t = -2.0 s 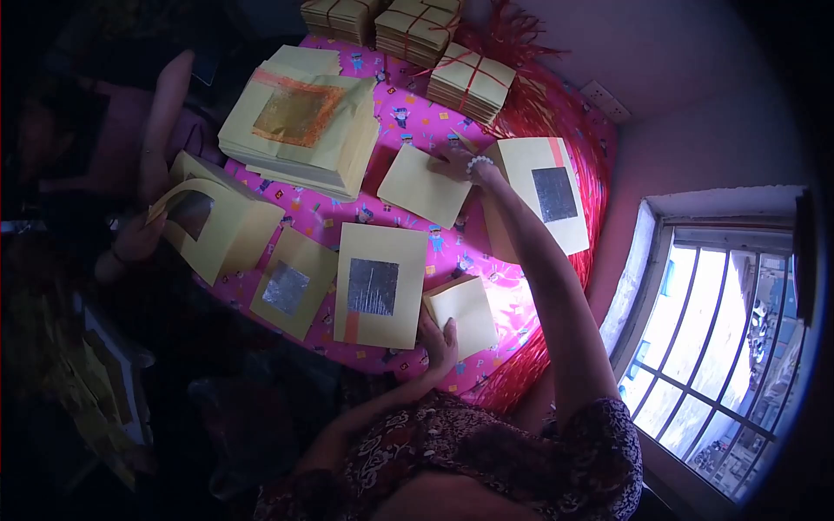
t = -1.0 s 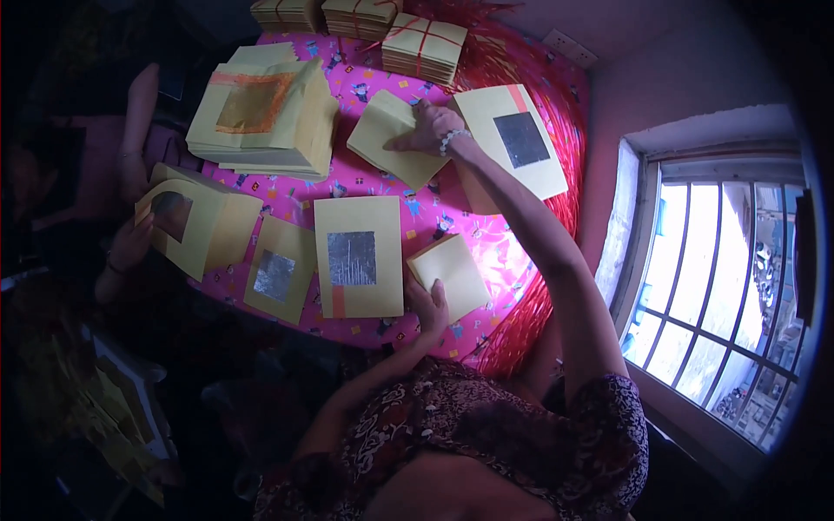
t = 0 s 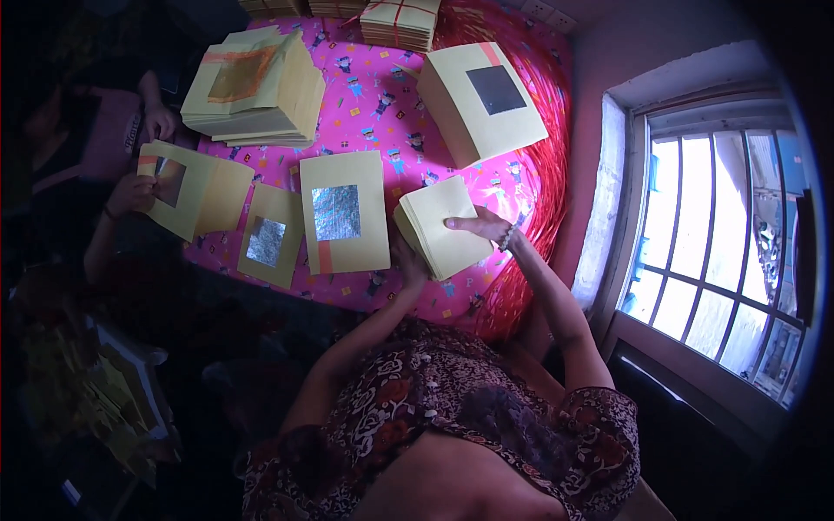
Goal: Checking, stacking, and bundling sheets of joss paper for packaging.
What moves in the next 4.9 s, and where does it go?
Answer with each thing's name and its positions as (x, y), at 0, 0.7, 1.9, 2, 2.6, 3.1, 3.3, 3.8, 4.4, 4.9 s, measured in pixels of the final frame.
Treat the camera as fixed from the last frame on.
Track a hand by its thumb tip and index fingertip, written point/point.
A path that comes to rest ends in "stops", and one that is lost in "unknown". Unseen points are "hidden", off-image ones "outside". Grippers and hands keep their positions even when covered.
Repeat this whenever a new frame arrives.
stack of folded yellow joss paper: (444, 228) (432, 223) (427, 227) (426, 227) (423, 228) (415, 225) (413, 224) (417, 230) (413, 229) (434, 229)
left hand: (420, 238)/(395, 228) (430, 230)/(434, 226) (412, 216)/(423, 209) (412, 216)/(422, 210) (415, 221)/(411, 211) (387, 145)/(385, 149) (416, 164)/(419, 183) (428, 174)/(430, 195) (437, 155)/(439, 172) (367, 202)/(351, 182)
right hand: (448, 224)/(447, 215) (441, 218)/(439, 227) (434, 214)/(417, 206) (434, 215)/(416, 206) (434, 214)/(418, 203) (498, 236)/(480, 231) (473, 254)/(449, 241) (470, 245)/(439, 223) (471, 245)/(441, 225) (516, 226)/(496, 224)

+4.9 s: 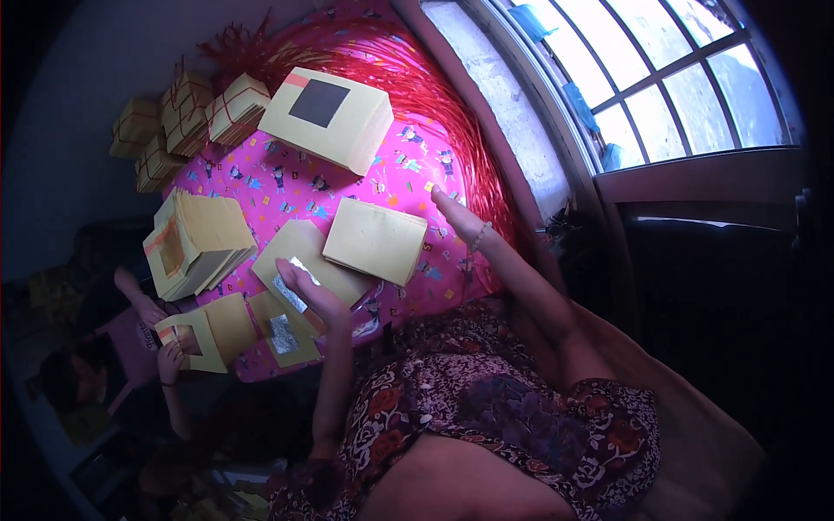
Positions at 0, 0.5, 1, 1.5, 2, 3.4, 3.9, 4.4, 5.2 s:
stack of folded yellow joss paper: (374, 241) (372, 245) (373, 246) (368, 243) (368, 243) (386, 236) (393, 240) (402, 231) (392, 218)
red ribbon strip: hidden hidden (450, 149) (421, 165) (381, 235) (379, 242) (387, 243) (399, 232) (356, 175)
left hand: (299, 268)/(287, 259) (370, 253)/(385, 239) (374, 264)/(385, 253) (389, 257)/(384, 239) (337, 221)/(352, 212) (363, 274)/(370, 259) (364, 268)/(366, 254) (371, 261)/(375, 248) (321, 230)/(334, 221)
right hand: (432, 185)/(429, 191) (383, 220)/(389, 228) (444, 146)/(449, 134) (438, 173)/(433, 169) (410, 254)/(412, 248) (378, 200)/(387, 205) (386, 206)/(393, 212) (390, 208)/(395, 210) (382, 169)/(382, 176)

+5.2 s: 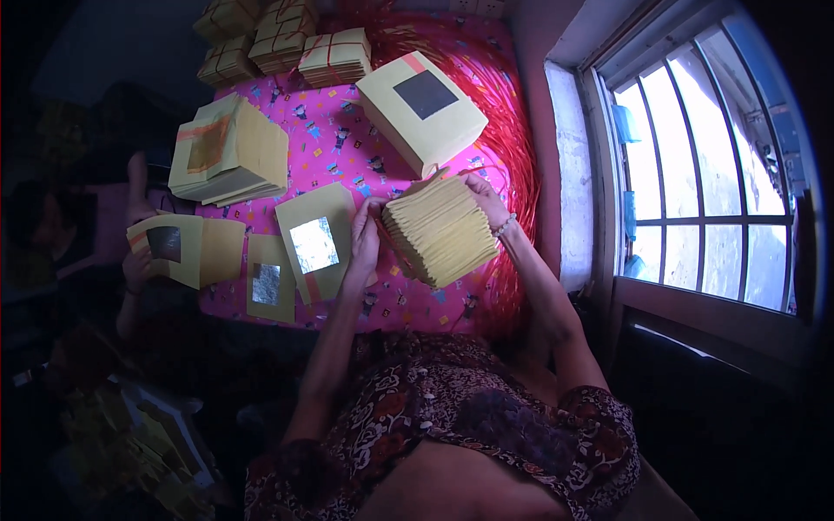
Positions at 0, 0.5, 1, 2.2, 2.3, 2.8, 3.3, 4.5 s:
stack of folded yellow joss paper: (439, 229) (419, 243) (424, 247) stops
red ribbon strip: (434, 176) (435, 203) (440, 194) (422, 279) (426, 283) (425, 284) (434, 291) (405, 237)
left hand: (377, 206)/(393, 204) (411, 259)/(419, 256) (419, 268)/(429, 256) (424, 276)/(431, 255) (425, 277)/(432, 255) (423, 271)/(433, 254) (426, 271)/(436, 255) (425, 276)/(431, 263)
right hand: (457, 184)/(453, 189) (445, 211)/(441, 215) (457, 203)/(453, 206) (417, 301)/(425, 292) (422, 308)/(430, 296) (434, 315)/(437, 307) (448, 326)/(459, 323) (435, 164)/(456, 184)

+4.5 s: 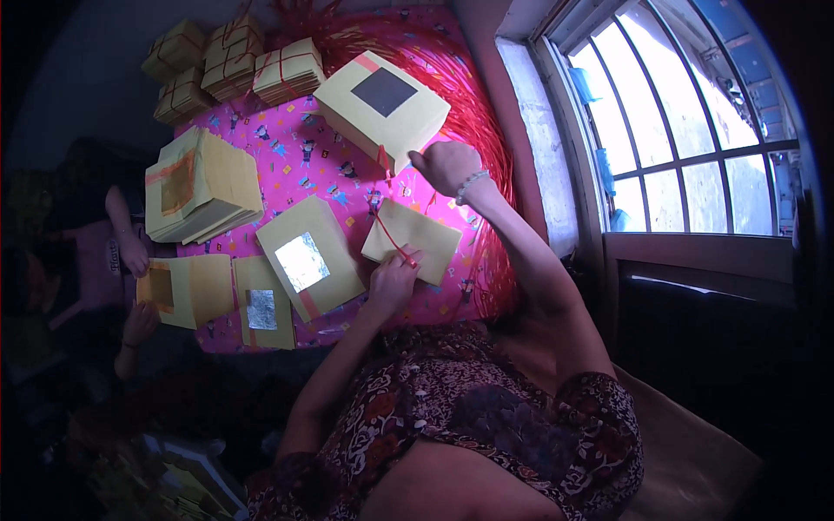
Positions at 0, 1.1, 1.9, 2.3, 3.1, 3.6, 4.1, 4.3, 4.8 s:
red ribbon strip: (390, 236) (393, 237) (418, 234) (409, 234) (414, 231) (414, 235) (411, 236) (415, 239) (401, 242)
left hand: (416, 271)/(420, 257) (419, 256)/(422, 246) (410, 228)/(417, 218) (411, 233)/(418, 213) (399, 220)/(405, 218) (389, 216)/(396, 210) (344, 206)/(349, 203) (346, 210)/(357, 209) (343, 220)/(350, 222)
right hand: (406, 158)/(430, 174) (443, 167)/(450, 174) (417, 257)/(417, 250) (402, 251)/(403, 244) (439, 246)/(440, 252) (454, 261)/(451, 270) (457, 256)/(453, 265) (468, 256)/(465, 266) (448, 245)/(449, 257)

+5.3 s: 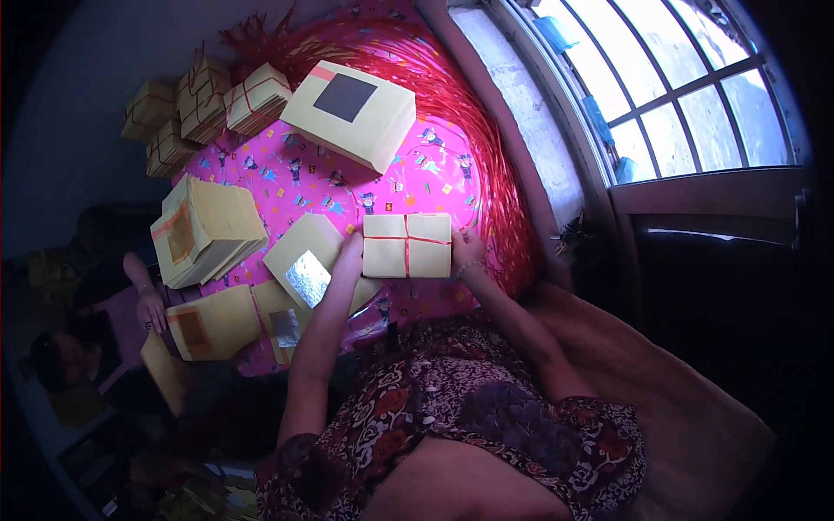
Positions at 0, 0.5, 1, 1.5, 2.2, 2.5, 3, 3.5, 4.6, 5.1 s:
stack of folded yellow joss paper: (407, 245) (434, 218) (427, 230) (429, 244) (429, 244) (429, 244) (429, 244) (429, 244) (435, 236) (437, 237)
red ribbon strip: (407, 238) (437, 204) (427, 224) (429, 232) (425, 233) (426, 230) (425, 236) (411, 235) (413, 231) (417, 233)
left hand: (367, 225)/(377, 225) (366, 183)/(384, 173) (381, 216)/(389, 215) (416, 228)/(420, 223) (420, 231)/(423, 235) (419, 228)/(431, 230) (417, 233)/(416, 226) (389, 239)/(391, 236) (385, 226)/(392, 223) (402, 220)/(404, 218)
right hand: (453, 227)/(453, 238) (488, 193)/(484, 196) (482, 217)/(479, 219) (445, 239)/(449, 232) (418, 234)/(418, 219) (429, 249)/(435, 241) (428, 232)/(423, 227) (417, 223)/(420, 217) (427, 225)/(427, 221) (409, 222)/(410, 216)

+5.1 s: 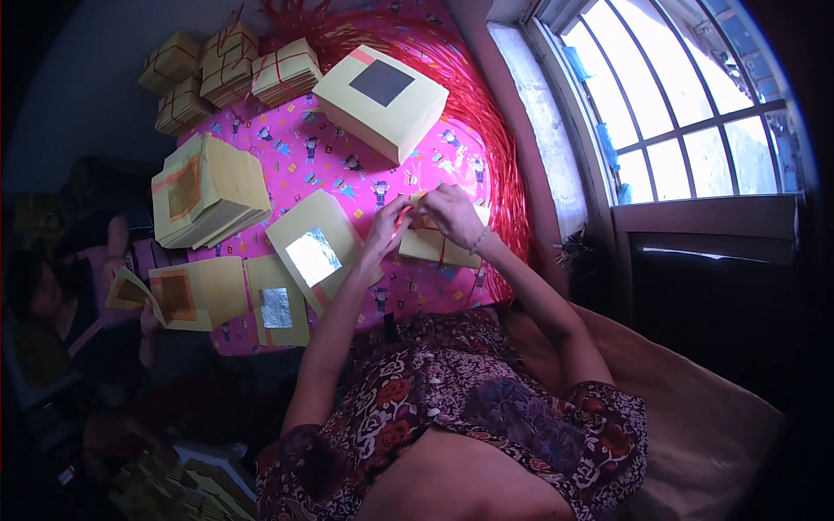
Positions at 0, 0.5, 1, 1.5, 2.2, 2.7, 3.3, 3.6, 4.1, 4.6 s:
stack of folded yellow joss paper: (440, 234) (440, 234) (440, 234) (440, 234) (440, 234) (440, 234) (433, 217) stops
left hand: (413, 211)/(415, 210) (412, 216)/(413, 222) (416, 221)/(417, 218) (415, 221)/(412, 216) (405, 232)/(402, 230) (382, 215)/(385, 210) (389, 221)/(387, 205) (385, 219)/(399, 210) (383, 186)/(392, 187) (394, 192)/(390, 189)
right hand: (424, 212)/(426, 207) (417, 210)/(414, 199) (426, 233)/(438, 234) (423, 216)/(422, 212) (433, 230)/(432, 212) (493, 197)/(502, 194) (494, 214)/(477, 202) (481, 212)/(457, 202) (475, 182)/(454, 180) (472, 187)/(455, 181)

